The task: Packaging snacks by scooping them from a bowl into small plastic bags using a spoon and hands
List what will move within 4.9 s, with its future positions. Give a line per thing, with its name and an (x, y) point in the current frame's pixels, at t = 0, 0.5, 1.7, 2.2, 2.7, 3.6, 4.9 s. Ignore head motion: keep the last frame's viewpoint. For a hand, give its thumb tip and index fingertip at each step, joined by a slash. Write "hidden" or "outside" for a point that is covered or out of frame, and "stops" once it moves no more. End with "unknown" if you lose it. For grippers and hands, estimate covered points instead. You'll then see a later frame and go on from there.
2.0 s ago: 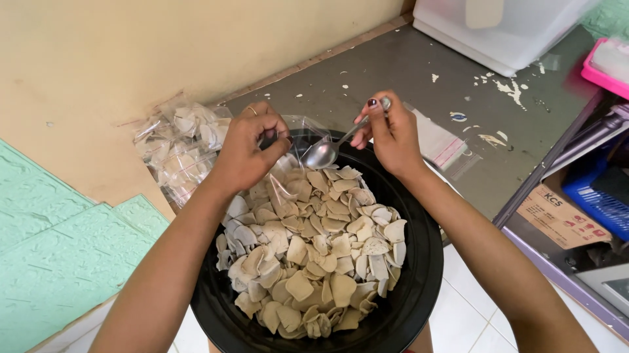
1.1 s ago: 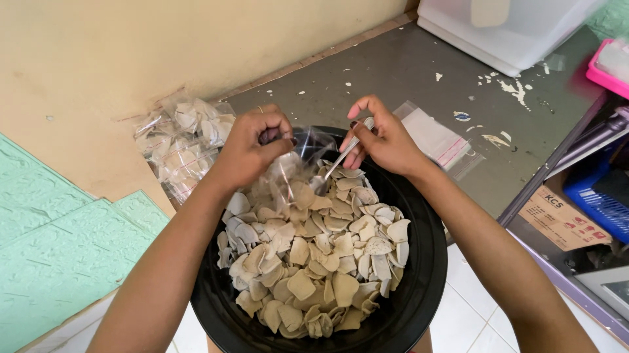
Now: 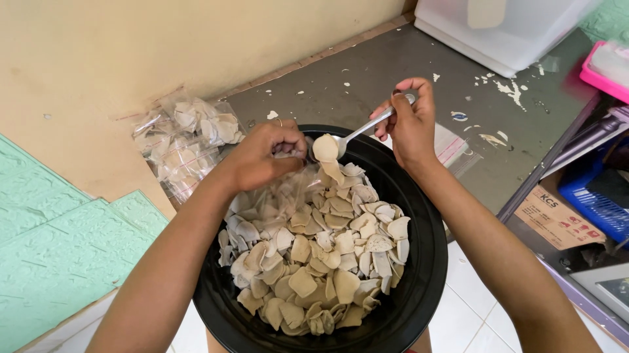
metal spoon: (360, 130) (350, 129) (340, 140) (342, 141) (335, 144) (333, 166) (361, 124)
small clear plastic snack bag: (293, 186) (292, 185) (287, 179) (287, 177) (292, 159) (296, 167) (289, 179)
left hand: (304, 166)/(299, 166) (307, 164)/(299, 164) (300, 150)/(292, 153) (301, 152)/(292, 154) (295, 138)/(290, 140) (295, 139)/(292, 142) (306, 160)/(300, 153)
right hand: (397, 95)/(404, 85) (393, 93)/(392, 88) (369, 105)/(359, 119) (376, 102)/(363, 116) (363, 112)/(352, 124) (347, 138)/(337, 133) (413, 86)/(402, 94)

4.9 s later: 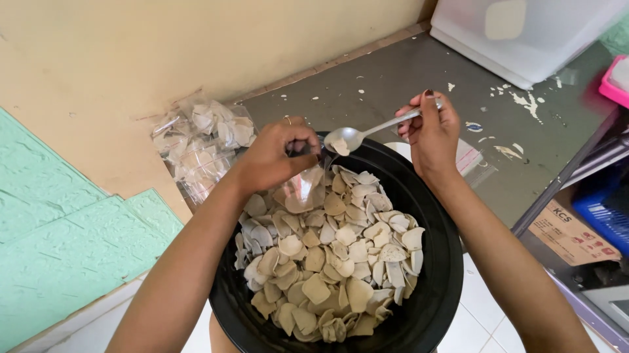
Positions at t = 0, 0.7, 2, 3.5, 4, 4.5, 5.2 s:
metal spoon: (374, 129) (392, 133) (357, 169) (356, 179) (362, 180) (381, 130) (392, 137)
left hand: (320, 163)/(315, 156) (318, 150)/(313, 148) (314, 151)/(310, 146) (313, 151)/(307, 147) (316, 158)/(312, 153) (319, 163)/(316, 159) (317, 151)/(313, 148)
right hand: (429, 93)/(417, 100) (471, 94)/(442, 103) (385, 111)/(372, 124) (359, 138)/(359, 138) (364, 132)/(370, 120) (428, 91)/(429, 96) (464, 92)/(438, 108)

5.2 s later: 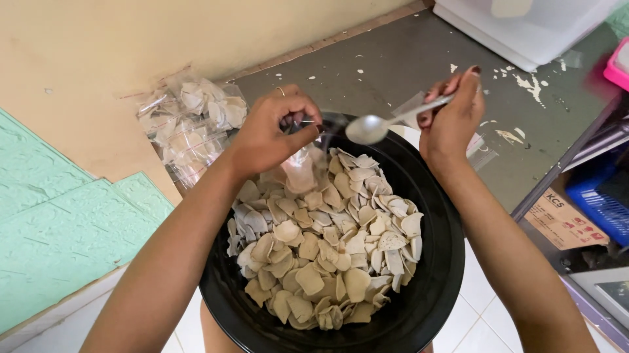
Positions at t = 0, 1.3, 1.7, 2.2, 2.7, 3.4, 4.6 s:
metal spoon: (398, 119) (346, 166) (343, 172) (365, 142) (382, 118) (393, 93) (367, 151)
small clear plastic snack bag: (304, 163) (304, 147) (305, 141) (307, 158) (302, 163) (309, 154) (303, 123)
left hand: (320, 133)/(316, 129) (315, 124)/(310, 124) (312, 121)/(308, 119) (316, 133)/(311, 128) (315, 131)/(310, 130) (323, 134)/(321, 131) (315, 112)/(314, 116)
right hand: (478, 71)/(449, 88) (358, 127)/(357, 124) (358, 136)/(356, 127) (390, 96)/(400, 87) (436, 70)/(441, 73) (473, 67)/(442, 80) (403, 91)/(389, 111)

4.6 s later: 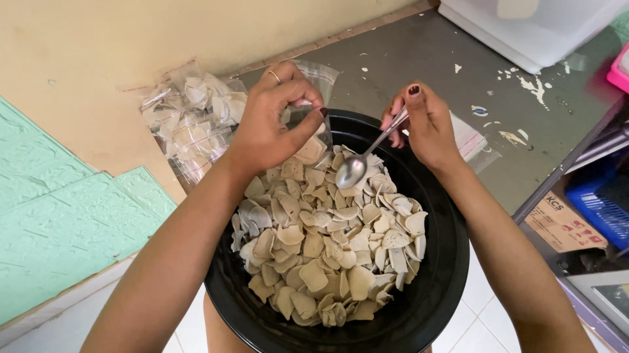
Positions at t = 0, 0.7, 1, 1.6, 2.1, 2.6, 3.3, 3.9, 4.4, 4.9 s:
metal spoon: (371, 149) (364, 175) (362, 172) (359, 155) (363, 171) (362, 183) (369, 183) (384, 128) (362, 131) (356, 119)
small clear plastic snack bag: (309, 120) (306, 146) (306, 149) (306, 152) (306, 153) (305, 154) (306, 155) (310, 163) (324, 163) (326, 154)
left hand: (321, 109)/(320, 113) (324, 126)/(315, 129) (327, 132)/(317, 134) (323, 136)/(315, 136) (325, 133)/(316, 135) (326, 134)/(315, 135) (325, 134)/(316, 135) (324, 133)/(321, 137) (335, 142)/(338, 139) (336, 138)/(340, 132)
right hand: (409, 90)/(393, 110) (368, 123)/(361, 123) (375, 114)/(367, 110) (387, 98)/(375, 116) (374, 119)/(364, 134) (365, 134)/(356, 128) (365, 138)/(359, 132) (433, 73)/(424, 80) (420, 80)/(394, 95) (408, 89)/(383, 99)

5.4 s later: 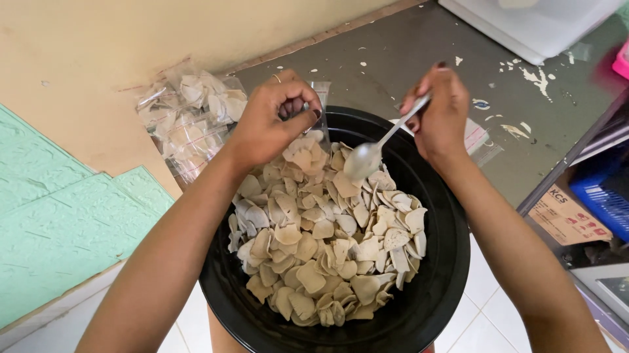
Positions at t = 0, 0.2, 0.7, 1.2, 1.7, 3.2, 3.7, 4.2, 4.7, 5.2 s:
metal spoon: (385, 137) (359, 154) (352, 168) (345, 182) (350, 174) (374, 109) (376, 117) (382, 107) (403, 87) (386, 106)
small clear plastic snack bag: (308, 135) (309, 135) (309, 135) (309, 137) (310, 139) (323, 155) (333, 152) (331, 168) (331, 137) (322, 94)
left hand: (318, 114)/(320, 115) (314, 120)/(317, 115) (316, 119)/(317, 114) (315, 120)/(317, 118) (317, 125)/(317, 123) (337, 139)/(341, 136) (327, 156)/(324, 100) (321, 189)/(318, 157) (325, 172)/(334, 158) (321, 143)/(317, 88)
right hand: (438, 70)/(421, 90) (387, 93)/(375, 114) (369, 112)/(358, 129) (359, 137)/(348, 132) (366, 122)/(358, 116) (439, 71)/(422, 82) (434, 73)/(416, 88) (452, 69)/(432, 77) (482, 65)/(458, 73) (444, 69)/(419, 83)

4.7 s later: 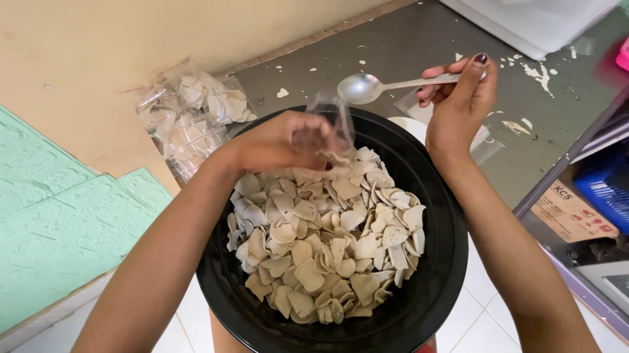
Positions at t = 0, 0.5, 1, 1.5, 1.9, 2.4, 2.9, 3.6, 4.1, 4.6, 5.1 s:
metal spoon: (401, 84) (385, 104) (348, 134) (341, 151) (343, 158) (347, 171) (372, 145) (388, 115) (370, 79) (393, 117) (347, 172)
small clear plastic snack bag: (330, 135) (321, 93) (313, 89) (310, 92) (314, 93) (317, 97) (320, 128) (323, 154) (330, 121) (327, 108) (317, 87)
left hand: (325, 170)/(333, 157) (321, 142)/(316, 87) (321, 133)/(328, 100) (321, 131)/(318, 84) (320, 133)/(312, 89) (327, 139)/(313, 90) (310, 162)/(317, 112) (314, 185)/(324, 139) (323, 160)/(329, 135) (327, 147)/(334, 115) (321, 123)/(317, 89)
right hand: (480, 62)/(456, 70) (442, 66)/(418, 81) (386, 98)/(370, 110) (371, 113)/(359, 128) (368, 111)/(358, 127) (362, 130)/(352, 127) (389, 92)/(386, 89) (441, 64)/(425, 75) (447, 64)/(425, 73) (457, 63)/(432, 76) (364, 129)/(355, 141)

